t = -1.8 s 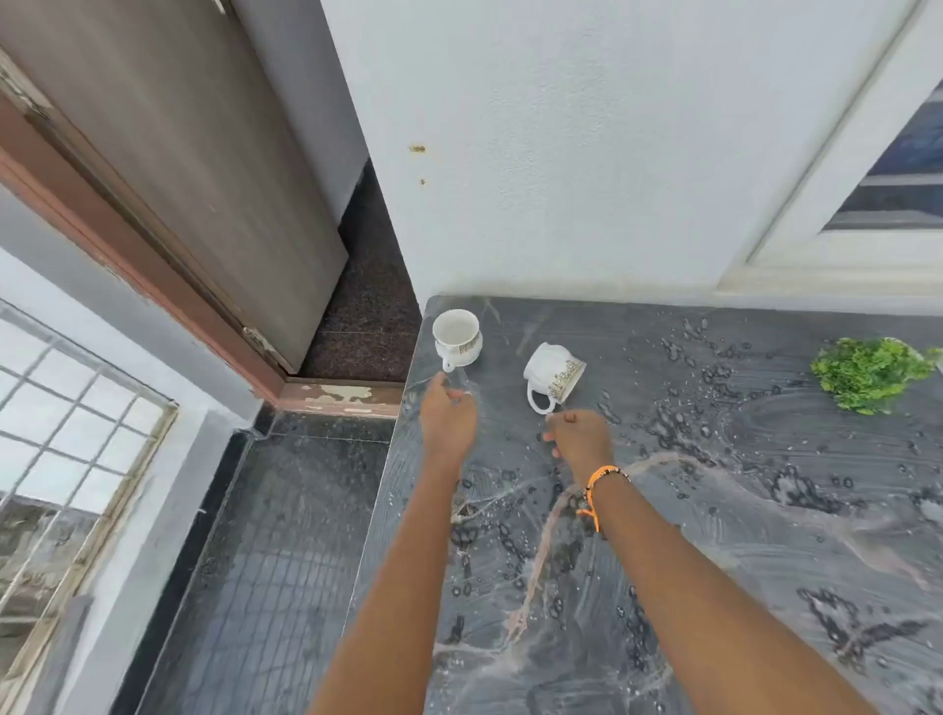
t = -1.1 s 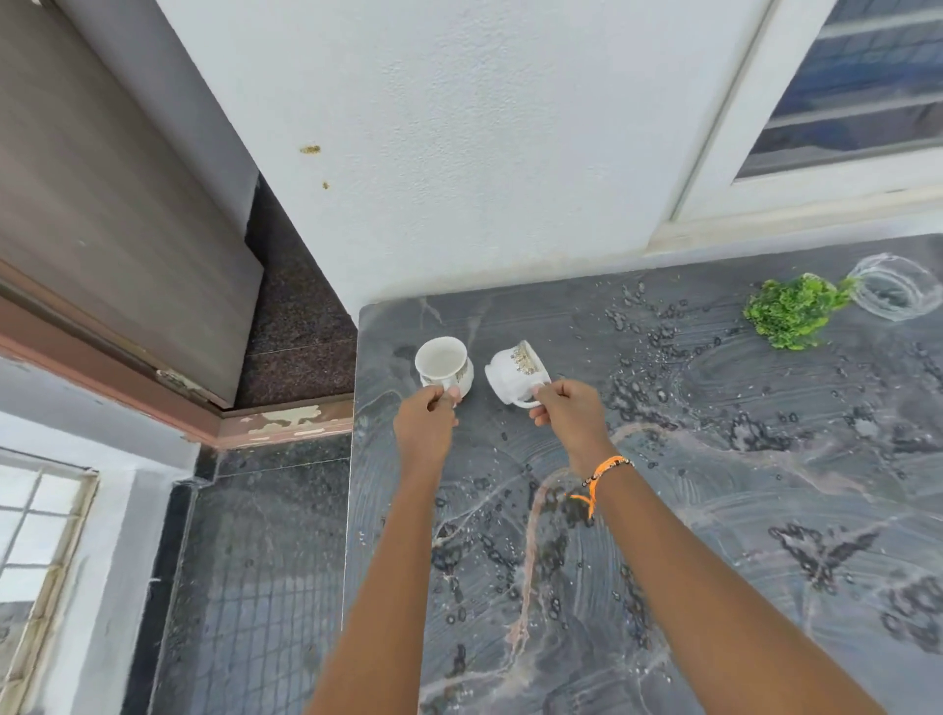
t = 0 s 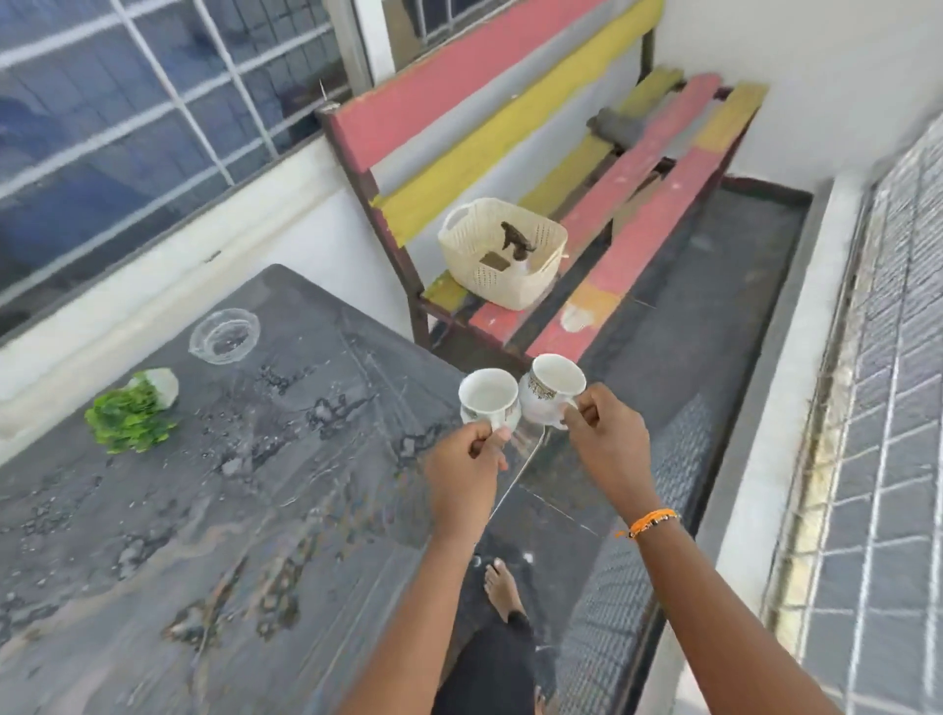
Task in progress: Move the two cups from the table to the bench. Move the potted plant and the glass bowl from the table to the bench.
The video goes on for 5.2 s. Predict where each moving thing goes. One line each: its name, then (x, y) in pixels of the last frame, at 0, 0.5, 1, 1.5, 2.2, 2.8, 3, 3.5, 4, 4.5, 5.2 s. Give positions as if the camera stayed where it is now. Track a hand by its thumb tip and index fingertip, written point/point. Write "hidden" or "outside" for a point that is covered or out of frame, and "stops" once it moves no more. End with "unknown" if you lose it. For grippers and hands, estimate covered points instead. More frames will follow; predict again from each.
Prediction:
white cup: (489, 400) (568, 303) (567, 309) (566, 324) stops
white cup: (553, 388) (616, 297) (593, 292) (582, 303) stops
small green potted plant: (136, 411) (136, 411) (136, 411) (136, 411) (136, 411) (136, 411) (136, 411) (142, 390) (202, 357) (432, 273) (593, 248)
clear glass bowl: (224, 336) (224, 336) (224, 336) (224, 336) (224, 336) (224, 336) (224, 336) (231, 335) (276, 328) (483, 267) (628, 262)
left hand: (500, 429)/(504, 453) (578, 320)/(580, 331) (574, 327)/(579, 334) (575, 340)/(578, 344) (535, 315)/(537, 307) (279, 404)/(277, 394) (207, 409)/(178, 420) (167, 389)/(128, 425) (217, 370)/(202, 372) (436, 287)/(422, 280) (598, 258)/(584, 257)
right hand: (570, 406)/(578, 416) (628, 308)/(636, 313) (605, 301)/(613, 302) (597, 312)/(604, 312) (544, 289)/(543, 293) (296, 351)/(293, 353) (257, 343)/(259, 341) (251, 336)/(263, 333) (295, 321)/(304, 319) (502, 259)/(507, 260) (645, 255)/(645, 256)

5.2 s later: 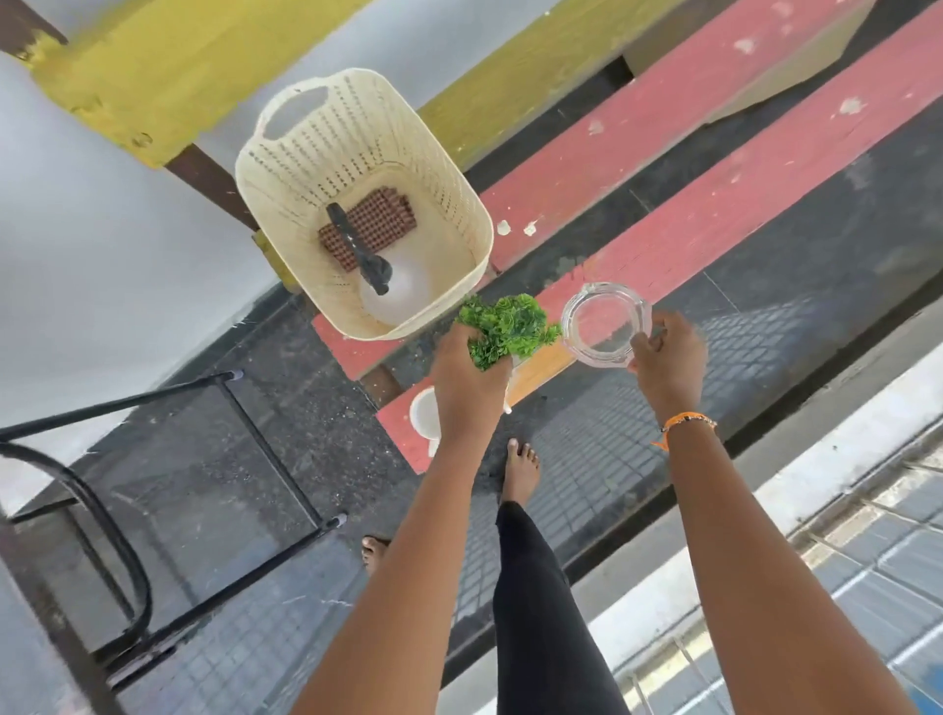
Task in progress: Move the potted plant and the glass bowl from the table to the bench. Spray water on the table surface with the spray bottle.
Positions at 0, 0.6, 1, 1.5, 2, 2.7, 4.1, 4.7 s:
small green potted plant: (508, 329) (539, 312) (547, 327) (555, 321) stops
clear glass bowl: (606, 324) (601, 301) (602, 299) (615, 295) (615, 295) (615, 295) hidden hidden
white spray bottle with black trigger: (383, 280) (383, 280) (383, 280) (383, 280) (382, 281) (76, 349) outside outside
left hand: (508, 354)/(489, 335) (529, 333)/(524, 307) (546, 347)/(523, 317) (507, 338)/(486, 305) (365, 370)/(367, 348) (122, 544)/(100, 538) outside outside
right hand: (638, 333)/(641, 330) (633, 308)/(636, 291) (638, 309)/(643, 296) (535, 244)/(520, 235) (384, 291)/(366, 268) outside/(20, 326) outside outside

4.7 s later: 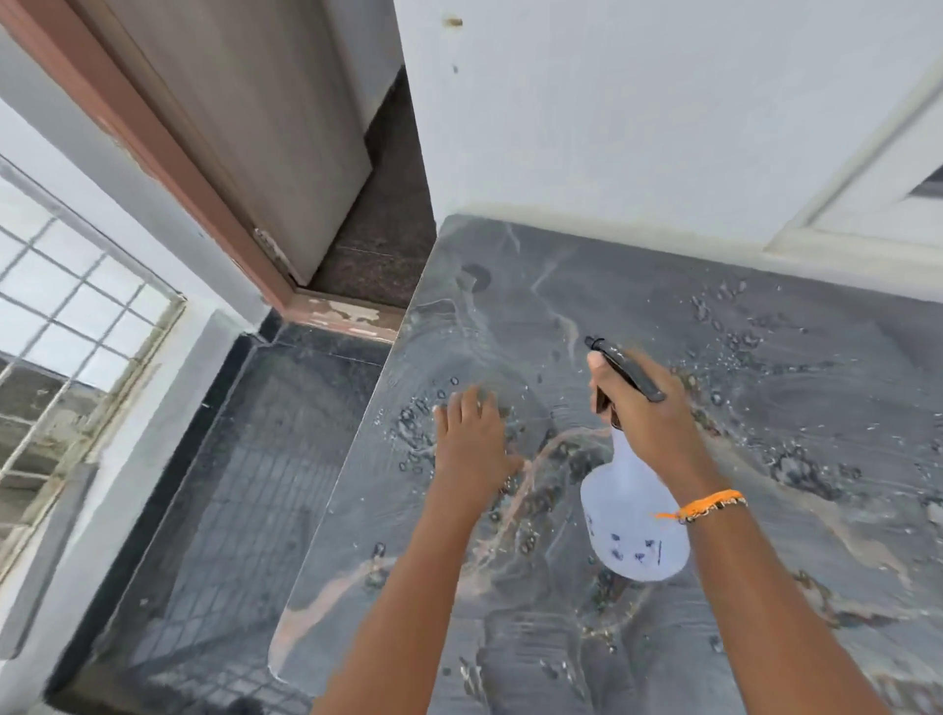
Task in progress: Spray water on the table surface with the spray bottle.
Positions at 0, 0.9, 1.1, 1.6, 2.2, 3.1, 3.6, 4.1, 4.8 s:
white spray bottle with black trigger: (631, 494) (760, 533) (817, 566) outside outside outside outside outside outside
left hand: (524, 452)/(488, 383) (629, 495)/(644, 425) (671, 506)/(661, 425) (826, 564)/(848, 482) (782, 652)/(730, 526) outside/(588, 652) outside/(677, 678) outside outside
right hand: (591, 351)/(599, 397) (795, 392)/(777, 415) (840, 408)/(825, 442) outside outside outside outside outside outside

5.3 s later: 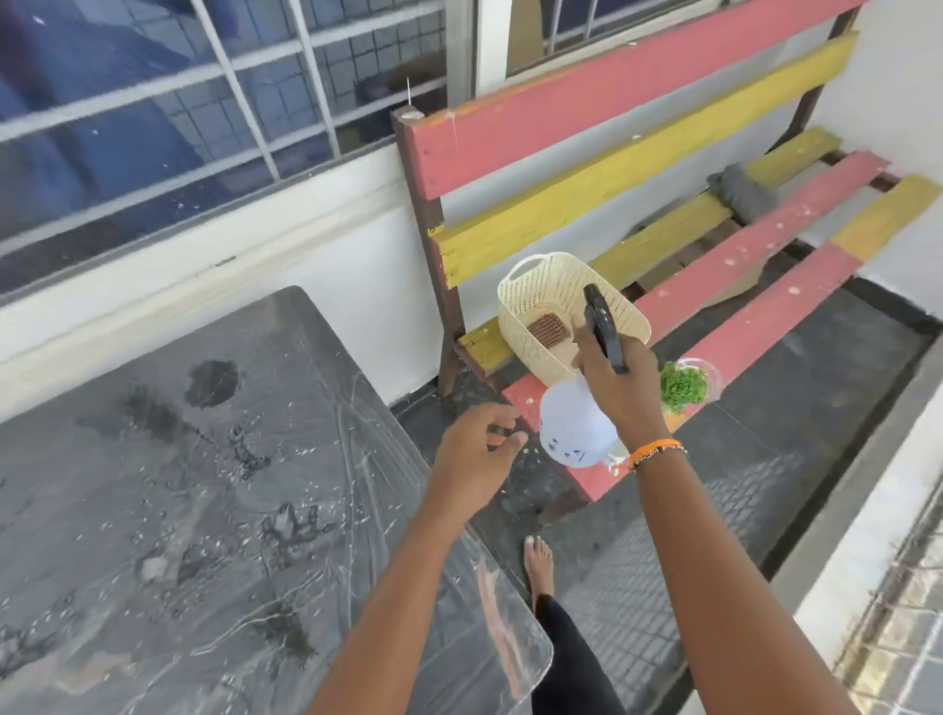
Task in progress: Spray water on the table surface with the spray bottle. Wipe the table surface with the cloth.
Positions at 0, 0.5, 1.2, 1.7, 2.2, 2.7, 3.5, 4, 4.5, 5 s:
white spray bottle with black trigger: (581, 404) (603, 286) (580, 324) (582, 313) (582, 313) (582, 313) hidden hidden hidden hidden
red checkered cloth: (548, 330) (548, 330) (548, 330) (539, 331) (542, 318) (470, 299) outside outside outside outside
left hand: (520, 429)/(520, 411) (558, 323)/(559, 315) (550, 311)/(550, 307) (536, 318)/(536, 313) (525, 319)/(525, 316) (484, 301)/(473, 304) outside outside outside outside
right hand: (578, 319)/(582, 371) (596, 279)/(608, 297) (579, 358)/(576, 339) (546, 315)/(534, 315) (551, 307)/(543, 303) (482, 291)/(479, 298) outside outside outside outside

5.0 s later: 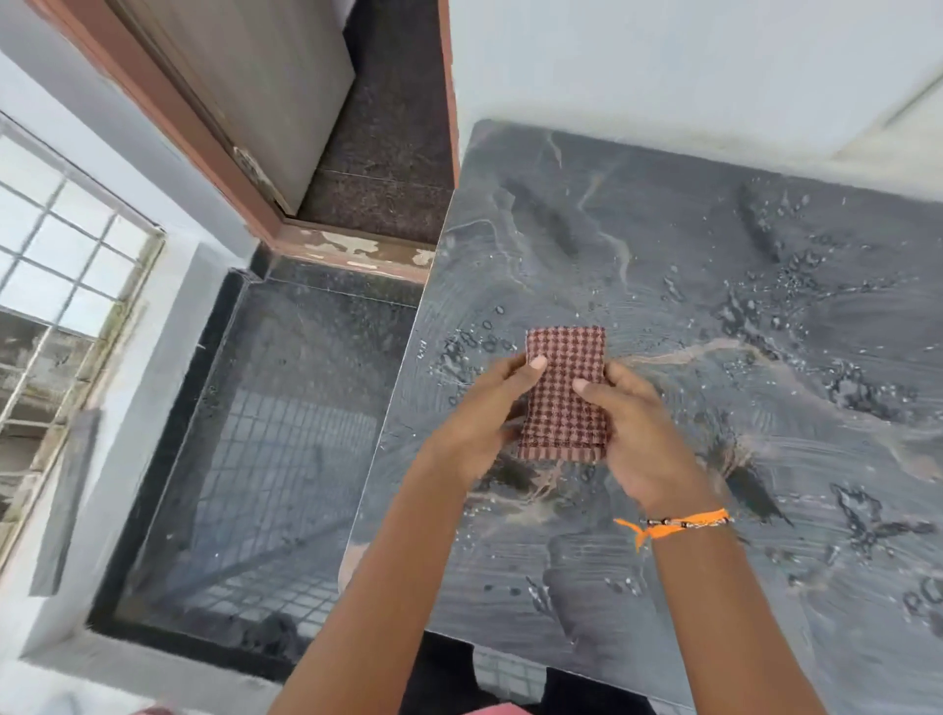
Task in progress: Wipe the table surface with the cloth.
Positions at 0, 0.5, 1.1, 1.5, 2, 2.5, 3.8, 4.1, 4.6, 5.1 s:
red checkered cloth: (564, 392) (513, 336) (472, 220) (602, 218) (440, 219) (649, 206) (773, 209) (638, 219) (702, 251) (503, 133)
left hand: (542, 362)/(549, 361) (504, 320)/(508, 300) (472, 341)/(425, 276) (511, 348)/(457, 274) (512, 346)/(432, 278) (530, 320)/(470, 240) (584, 350)/(553, 262) (587, 353)/(549, 261) (564, 353)/(497, 269) (565, 344)/(493, 279)
right hand: (571, 380)/(557, 355) (534, 323)/(535, 319) (444, 259)/(452, 216) (589, 232)/(596, 191) (431, 252)/(416, 211) (632, 220)/(656, 184) (748, 226)/(777, 187) (613, 244)/(623, 201) (664, 270)/(697, 248) (485, 171)/(487, 121)

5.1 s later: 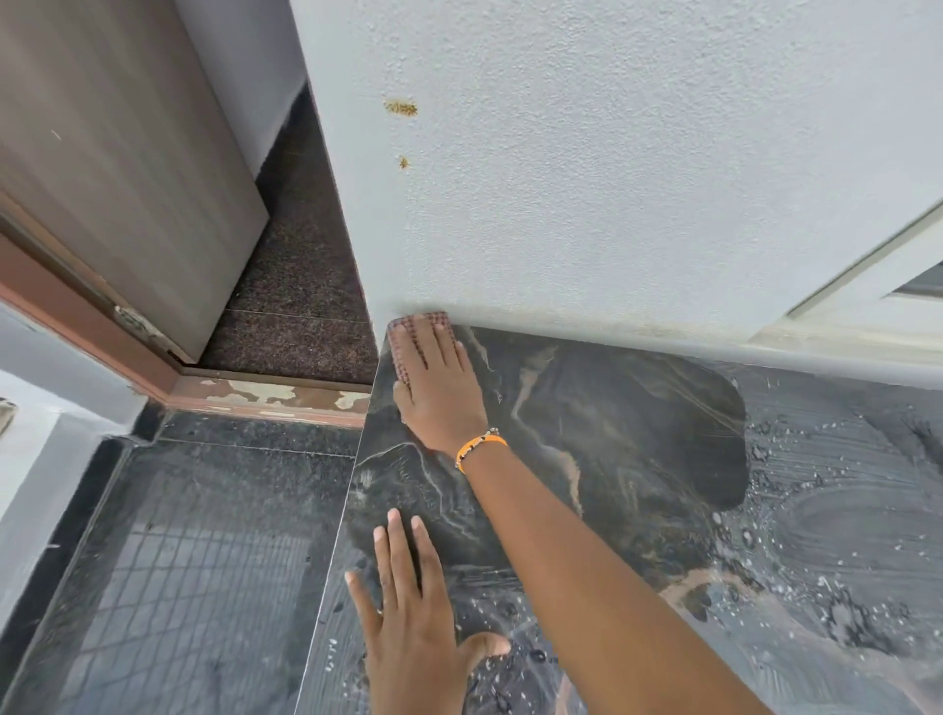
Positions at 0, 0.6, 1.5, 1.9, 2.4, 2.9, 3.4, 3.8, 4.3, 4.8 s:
red checkered cloth: (421, 345) (595, 443) (553, 569) (752, 648) (708, 572) (830, 630) (827, 492) (789, 514) (860, 437) (677, 372)
left hand: (526, 634)/(425, 516) outside/(370, 570) outside/(407, 632) outside/(528, 614) outside/(634, 608) outside/(689, 593) (802, 671)/(715, 549) (803, 679)/(696, 562) (799, 613)/(731, 509) (793, 713)/(682, 585)
right hand: (405, 382)/(402, 328) (587, 468)/(587, 410) (554, 603)/(539, 532) (728, 672)/(751, 599) (704, 603)/(694, 534) (808, 665)/(803, 586) (827, 518)/(809, 462) (780, 553)/(760, 486) (849, 452)/(850, 406) (674, 402)/(664, 352)

